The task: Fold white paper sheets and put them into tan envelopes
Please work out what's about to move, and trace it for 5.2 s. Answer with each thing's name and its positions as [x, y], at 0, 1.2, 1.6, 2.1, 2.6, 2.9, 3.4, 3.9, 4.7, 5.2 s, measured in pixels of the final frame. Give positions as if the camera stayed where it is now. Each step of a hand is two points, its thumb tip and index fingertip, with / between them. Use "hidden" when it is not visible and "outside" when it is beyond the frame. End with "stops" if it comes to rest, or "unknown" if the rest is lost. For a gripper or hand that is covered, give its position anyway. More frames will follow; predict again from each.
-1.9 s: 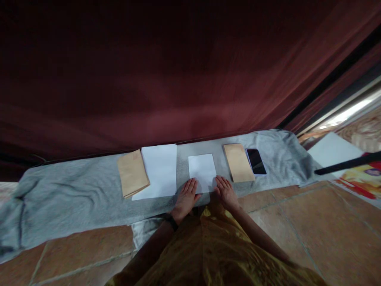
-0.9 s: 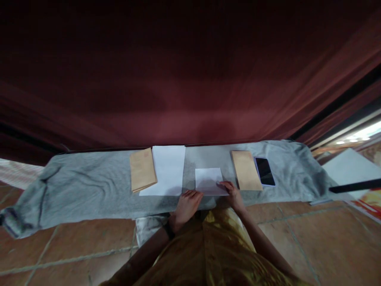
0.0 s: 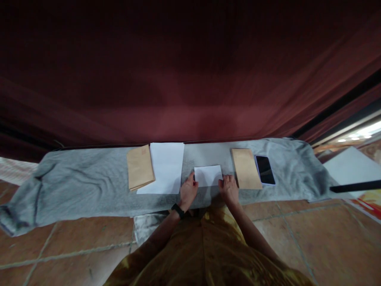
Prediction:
left hand: [195, 183]/[194, 173] [212, 181]/[208, 169] [208, 181]/[205, 170] [208, 182]/[204, 170] [212, 182]/[204, 169] [212, 182]/[203, 169] [211, 182]/[203, 169] [212, 181]/[205, 169] stops
right hand: [221, 180]/[222, 180] [216, 180]/[216, 170] [212, 181]/[211, 171] [213, 182]/[213, 172] [218, 183]/[216, 173] [221, 182]/[218, 174] [216, 193]/[213, 182] [217, 193]/[215, 183] [220, 191]/[219, 181] [220, 174]/[220, 170]

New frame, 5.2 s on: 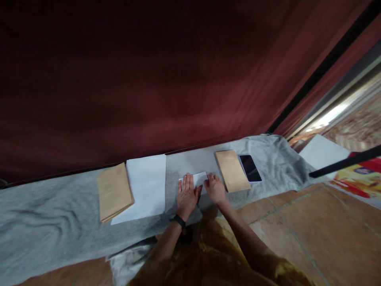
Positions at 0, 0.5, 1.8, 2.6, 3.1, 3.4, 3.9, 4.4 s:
left hand: [198, 188]/[192, 176] [186, 178]/[184, 171] [198, 190]/[192, 179] [190, 189]/[187, 178] [195, 198]/[193, 184] [198, 201]/[195, 187] [196, 201]/[192, 188] [197, 188]/[191, 177]
right hand: [207, 182]/[207, 177] [205, 174]/[203, 175] [199, 189]/[198, 179] [199, 188]/[202, 176] [203, 188]/[205, 176] [202, 193]/[201, 181] [202, 203]/[204, 187] [202, 203]/[203, 187]

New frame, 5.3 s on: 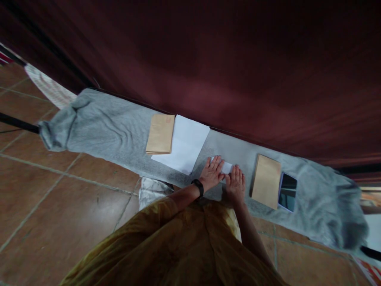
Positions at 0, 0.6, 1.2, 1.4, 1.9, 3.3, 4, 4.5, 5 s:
left hand: [224, 175]/[223, 162] [220, 164]/[221, 164] [215, 152]/[216, 154] [210, 161]/[210, 154] [213, 168]/[217, 159] [213, 188]/[215, 174] [220, 175]/[220, 162] [220, 175]/[224, 164] [218, 172]/[220, 161]
right hand: [226, 178]/[232, 168] [229, 177]/[235, 168] [234, 173]/[230, 168] [235, 170]/[232, 167] [231, 174]/[235, 166] [211, 176]/[214, 166] [219, 185]/[224, 174] [222, 179]/[225, 168] [226, 172]/[232, 163]

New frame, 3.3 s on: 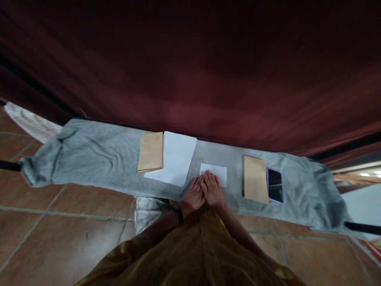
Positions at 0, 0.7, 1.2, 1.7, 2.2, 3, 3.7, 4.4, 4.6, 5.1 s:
left hand: [208, 195]/[208, 182] [213, 181]/[211, 169] [212, 181]/[215, 171] [210, 179]/[210, 168] [204, 180]/[203, 168] [208, 193]/[210, 181] [208, 163]/[211, 165] [202, 187]/[209, 185] [204, 189]/[211, 180] [210, 184]/[208, 172]
right hand: [204, 184]/[205, 174] [214, 191]/[216, 179] [215, 185]/[216, 174] [218, 178]/[222, 168] [219, 178]/[224, 168] [214, 194]/[217, 182] [219, 193]/[221, 181] [220, 187]/[220, 176] [215, 185]/[214, 175] [216, 180]/[217, 170]

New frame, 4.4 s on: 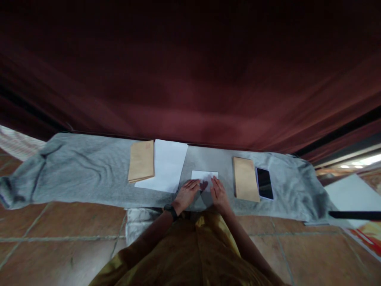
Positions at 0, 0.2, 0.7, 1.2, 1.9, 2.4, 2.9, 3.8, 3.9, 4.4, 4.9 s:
left hand: [194, 192]/[201, 190] [197, 194]/[203, 183] [202, 188]/[200, 176] [196, 174]/[198, 171] [196, 186]/[200, 188] [194, 187]/[201, 183] [203, 185]/[200, 173] [197, 196]/[194, 184] [189, 195]/[188, 183] [181, 191]/[181, 179] [200, 193]/[196, 179]
right hand: [212, 190]/[211, 179] [207, 189]/[206, 179] [208, 183]/[208, 174] [207, 184]/[208, 174] [220, 183]/[214, 178] [204, 182]/[203, 173] [208, 177]/[210, 168] [203, 184]/[202, 175] [203, 185]/[201, 176] [199, 183]/[199, 173] [206, 184]/[208, 174]

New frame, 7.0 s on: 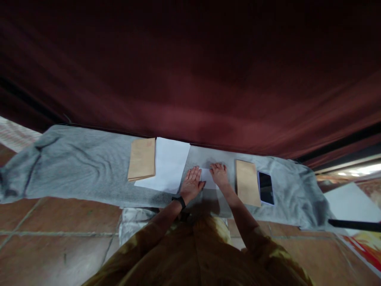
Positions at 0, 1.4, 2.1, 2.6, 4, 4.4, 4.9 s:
left hand: [204, 183]/[201, 171] [202, 196]/[200, 182] [211, 193]/[209, 180] [203, 193]/[206, 181] [202, 187]/[201, 174] stops
right hand: [212, 169]/[210, 168] [205, 190]/[207, 178] [213, 194]/[216, 181] [207, 192]/[210, 180] [210, 193]/[212, 181] stops

